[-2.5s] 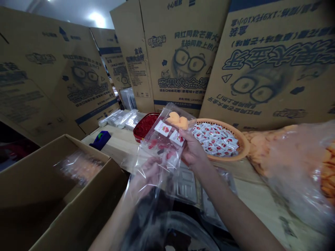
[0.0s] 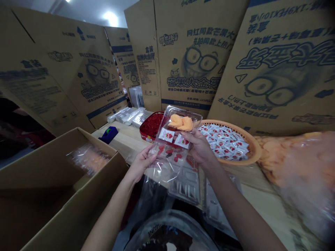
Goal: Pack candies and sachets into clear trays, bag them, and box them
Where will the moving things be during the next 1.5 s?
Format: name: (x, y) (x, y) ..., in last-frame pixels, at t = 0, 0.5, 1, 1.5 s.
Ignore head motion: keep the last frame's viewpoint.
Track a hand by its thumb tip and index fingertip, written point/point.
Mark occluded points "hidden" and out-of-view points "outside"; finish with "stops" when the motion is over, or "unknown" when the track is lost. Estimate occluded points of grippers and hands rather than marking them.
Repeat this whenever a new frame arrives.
filled clear candy tray: (177, 137) (171, 145) (167, 153) (165, 169)
clear plastic bag: (161, 171) (159, 176) (164, 178) (164, 181)
left hand: (157, 155)/(156, 144) (157, 154)/(159, 151) (155, 148)/(160, 147) (155, 146)/(158, 145)
right hand: (183, 134)/(184, 128) (176, 138)/(179, 135) (172, 147)/(171, 140) (173, 145)/(171, 139)

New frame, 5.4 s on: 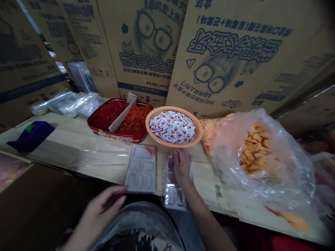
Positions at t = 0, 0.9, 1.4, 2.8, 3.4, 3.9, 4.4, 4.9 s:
clear compartment tray: hidden (212, 175) (177, 187) (116, 206) (137, 163) (119, 153) (109, 155) (106, 153)
orange mango-shaped candies: hidden hidden hidden (155, 137) (127, 143) (96, 144) (91, 142) (84, 142)
left hand: (127, 199)/(128, 191) (177, 175)/(169, 163) (183, 172)/(177, 161) (130, 172)/(126, 161) (117, 172)/(116, 160) (93, 162)/(93, 154) (90, 157)/(90, 151) (85, 157)/(84, 149)
right hand: (177, 153)/(173, 151) (254, 152)/(251, 150) (263, 146)/(255, 149) (142, 149)/(143, 145) (127, 146)/(124, 141) (112, 117)/(109, 118) (109, 122)/(111, 122) (94, 144)/(93, 145)

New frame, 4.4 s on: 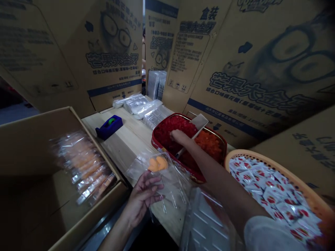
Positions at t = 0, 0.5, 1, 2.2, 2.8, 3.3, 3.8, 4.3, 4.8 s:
clear compartment tray: (163, 183) (160, 181) (161, 180) (156, 151) (157, 153) (157, 155) (164, 177) (207, 220) (225, 232)
orange mango-shaped candies: (158, 164) (151, 161) (151, 160) (143, 137) (144, 137) (145, 140) (159, 155) (204, 186) (221, 195)
small red candies: hidden hidden (164, 189) (161, 153) (162, 154) (164, 158) (169, 189) (211, 240) (220, 249)
small red candies: hidden hidden hidden hidden (172, 150) (156, 168) (155, 197) (191, 238) outside
left hand: (156, 188)/(151, 173) (151, 184)/(147, 168) (150, 184)/(147, 168) (149, 152)/(140, 144) (150, 153)/(141, 144) (150, 156)/(142, 146) (153, 179)/(151, 163) (196, 213)/(189, 186) (229, 242)/(206, 195)
right hand: (169, 138)/(171, 139) (165, 174)/(163, 175) (173, 156)/(171, 157) (174, 138)/(172, 136) (171, 149)/(171, 148) (181, 149)/(177, 148) (203, 165)/(200, 163) (255, 178)/(259, 182) (228, 210)/(227, 214)

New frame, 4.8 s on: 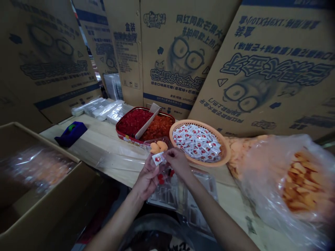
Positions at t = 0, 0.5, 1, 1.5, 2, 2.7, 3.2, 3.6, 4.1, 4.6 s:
clear compartment tray: (162, 166) (160, 170) (157, 174) (156, 178) (153, 182) (129, 186) (125, 182) (136, 192) (140, 186) (171, 180)
orange mango-shaped candies: (159, 147) (155, 151) (152, 154) (151, 158) (146, 161) (125, 165) (121, 164) (129, 164) (138, 165) (174, 159)
small red candies: (161, 176) (165, 178) (160, 182) (159, 188) (154, 192) (133, 194) (129, 193) (135, 196) (143, 199) (173, 195)
small red candies: (161, 179) (154, 184) (149, 188) (147, 195) (142, 199) (121, 203) (116, 202) (127, 209) (129, 206) (159, 193)
white and red sachet: (159, 159) (153, 166) (148, 169) (146, 174) (141, 177) (120, 182) (116, 182) (129, 187) (131, 183) (165, 173)
white and red sachet: hidden hidden hidden hidden (155, 169) (136, 175) (131, 175) (138, 177) (147, 180) (181, 178)
clear tray lid: (166, 192) (166, 192) (166, 192) (166, 192) (166, 192) (160, 180) (161, 184) (142, 186) (143, 185) (172, 178)
left hand: (160, 168)/(153, 152) (154, 169)/(149, 155) (149, 172)/(146, 159) (146, 179)/(143, 162) (141, 182)/(139, 165) (120, 187)/(118, 172) (113, 184)/(115, 171) (119, 184)/(130, 173) (131, 187)/(131, 170) (141, 150)/(141, 147)
right hand: (164, 154)/(164, 157) (192, 148)/(190, 146) (190, 148)/(188, 149) (182, 145)/(184, 146) (159, 167)/(161, 170) (163, 159)/(162, 154) (160, 153)/(160, 160) (122, 156)/(128, 156) (145, 158)/(148, 154) (180, 174)/(179, 168)

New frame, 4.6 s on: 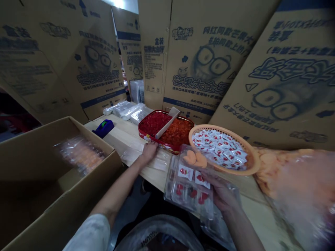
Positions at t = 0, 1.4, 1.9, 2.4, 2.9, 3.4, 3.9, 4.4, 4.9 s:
clear compartment tray: (191, 179) (233, 171) (237, 175) (243, 177) (233, 173) (233, 162) (225, 137) (226, 141) (213, 143)
orange mango-shaped candies: (195, 160) (245, 157) (250, 162) (255, 163) (244, 160) (248, 146) (239, 116) (238, 121) (220, 122)
small red candies: (193, 194) (221, 184) (224, 186) (228, 190) (219, 186) (218, 172) (215, 155) (219, 160) hidden
small red candies: (179, 190) (206, 173) (210, 176) (213, 180) (205, 177) (203, 164) (202, 160) (202, 155) (194, 161)
white and red sachet: (185, 172) (222, 161) (226, 164) (229, 167) (221, 164) (221, 150) (213, 130) (215, 136) (201, 141)
white and red sachet: (203, 179) (242, 178) (246, 181) (249, 185) (239, 179) (240, 166) (235, 142) (239, 146) (223, 147)
clear tray lid: (191, 179) (231, 171) (235, 174) (240, 176) (232, 173) (232, 162) (227, 137) (227, 141) (214, 143)
clear plastic bag: (145, 158) (163, 180) (164, 184) (166, 180) (156, 139) (161, 145) (159, 157) (162, 160) (163, 171)
left hand: (161, 148)/(160, 146) (183, 198)/(184, 194) (184, 196)/(180, 189) (174, 170)/(170, 166) (155, 148)/(145, 147) (160, 160)/(153, 153) (159, 170)/(151, 160) (161, 171)/(154, 161) (168, 177)/(162, 167)
right hand: (202, 175)/(201, 169) (243, 174)/(241, 166) (247, 177)/(246, 170) (251, 180)/(251, 175) (241, 177)/(241, 170) (243, 162)/(239, 154) (236, 135)/(237, 130) (239, 140)/(241, 137) (224, 141)/(224, 137)

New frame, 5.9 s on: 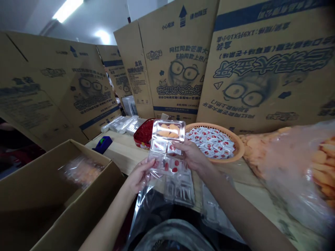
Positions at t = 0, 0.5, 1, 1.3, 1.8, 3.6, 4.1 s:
clear compartment tray: (167, 147) (161, 158) (157, 185) (161, 200) outside (80, 138) (69, 155)
orange mango-shaped candies: (169, 131) (160, 140) (155, 160) (160, 174) (149, 224) (81, 131) hidden
small red candies: hidden hidden hidden (163, 231) outside hidden hidden
small red candies: hidden hidden hidden (149, 233) outside hidden hidden
white and red sachet: (159, 145) (152, 156) (149, 181) (151, 200) outside (71, 144) hidden
white and red sachet: (174, 148) (168, 156) (165, 180) (171, 199) outside (78, 143) hidden
clear tray lid: (167, 147) (161, 158) (157, 185) (161, 200) outside (80, 138) (69, 155)
clear plastic bag: (157, 183) (159, 179) (158, 202) (160, 201) (148, 241) (83, 131) (73, 150)
left hand: (154, 162)/(157, 157) (152, 165)/(155, 159) (147, 159)/(155, 160) (148, 161)/(154, 156) (136, 214)/(142, 190) (92, 195)/(98, 194) unknown
right hand: (172, 143)/(171, 139) (170, 142)/(170, 142) (161, 149)/(160, 149) (159, 158)/(163, 158) (153, 198)/(157, 192) (85, 131)/(86, 125) (78, 148)/(71, 150)

